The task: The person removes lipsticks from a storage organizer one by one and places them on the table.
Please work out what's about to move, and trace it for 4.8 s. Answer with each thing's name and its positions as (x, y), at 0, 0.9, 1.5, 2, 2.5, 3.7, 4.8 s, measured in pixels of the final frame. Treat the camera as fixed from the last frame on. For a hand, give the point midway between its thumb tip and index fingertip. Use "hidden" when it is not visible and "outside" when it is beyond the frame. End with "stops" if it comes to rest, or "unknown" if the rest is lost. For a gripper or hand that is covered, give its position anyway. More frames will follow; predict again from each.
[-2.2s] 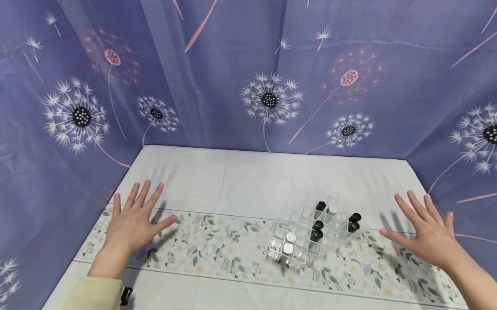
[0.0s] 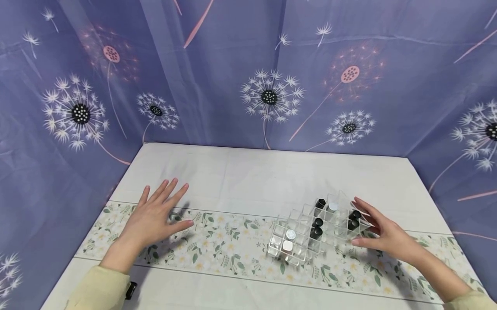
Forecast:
clear plastic lipstick organizer: (315, 231) (315, 230) (312, 229) (303, 228) (295, 229) (290, 229) (278, 228)
rose-gold lipstick: (287, 248) (287, 248) (282, 245) (269, 237) (258, 236) (251, 235) (238, 225)
pink lipstick with silver cap: (290, 236) (290, 236) (286, 234) (274, 228) (264, 227) (258, 227) (247, 219)
black lipstick: (315, 233) (315, 233) (311, 231) (299, 229) (290, 231) (284, 231) (270, 228)
right hand: (357, 218) (352, 219) (349, 220) (340, 224) (333, 228) (330, 223) (317, 226)

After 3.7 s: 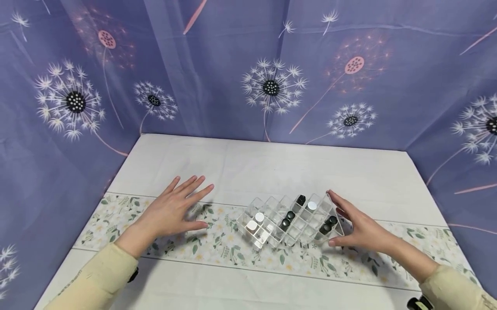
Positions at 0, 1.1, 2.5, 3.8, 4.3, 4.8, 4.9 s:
clear plastic lipstick organizer: (290, 222) (279, 221) (254, 225) stops
rose-gold lipstick: (252, 227) (239, 218) (216, 223) stops
pink lipstick with silver cap: (259, 220) (248, 212) (225, 216) stops
black lipstick: (285, 224) (271, 221) (249, 226) stops
right hand: (331, 216) (317, 219) (297, 223) stops

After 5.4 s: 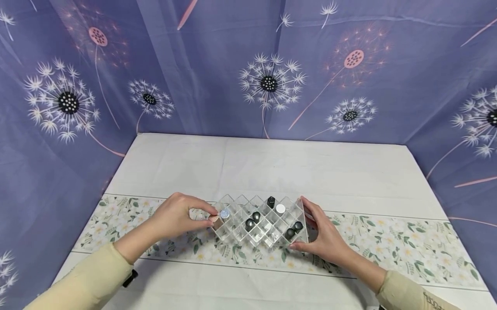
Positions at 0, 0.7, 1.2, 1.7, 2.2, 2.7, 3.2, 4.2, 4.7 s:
rose-gold lipstick: (214, 220) (209, 199) (204, 175) (203, 163) stops
left hand: (217, 219) (207, 193) (204, 169) (205, 156) (207, 156) (207, 157) (203, 157) (204, 154) (212, 170)

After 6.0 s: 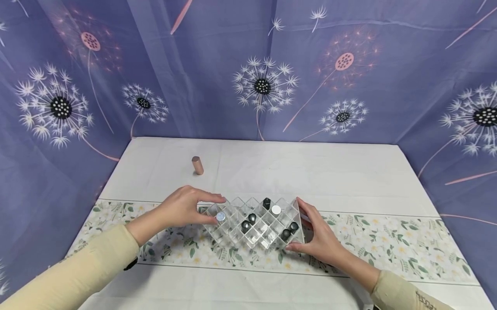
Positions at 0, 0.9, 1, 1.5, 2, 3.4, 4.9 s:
pink lipstick with silver cap: (221, 218) (222, 218) (222, 218) (220, 215) (220, 210) (222, 166) (221, 165)
left hand: (224, 213) (226, 219) (226, 219) (225, 214) (223, 207) (225, 160) (225, 158)

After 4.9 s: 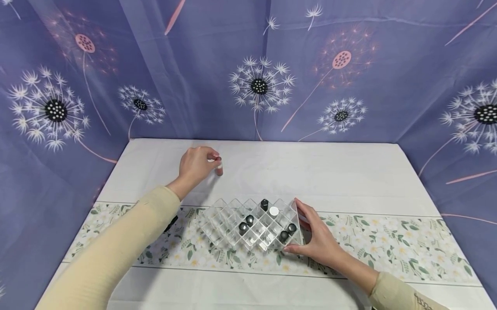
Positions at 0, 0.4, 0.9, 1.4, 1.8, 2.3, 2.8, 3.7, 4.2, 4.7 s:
left hand: (222, 159) (222, 159) (221, 158) (222, 157) (222, 158) (228, 170) (235, 188) (239, 211) (243, 220) (246, 226)

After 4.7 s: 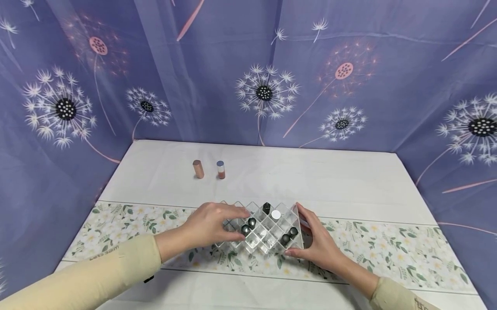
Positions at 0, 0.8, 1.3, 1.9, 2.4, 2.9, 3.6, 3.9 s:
black lipstick: (245, 230) (245, 230) (245, 229) (246, 228) (244, 225) (245, 209) (242, 177) (242, 169)
left hand: (250, 228) (250, 230) (250, 230) (249, 229) (248, 221) (248, 203) (246, 171) (246, 163)

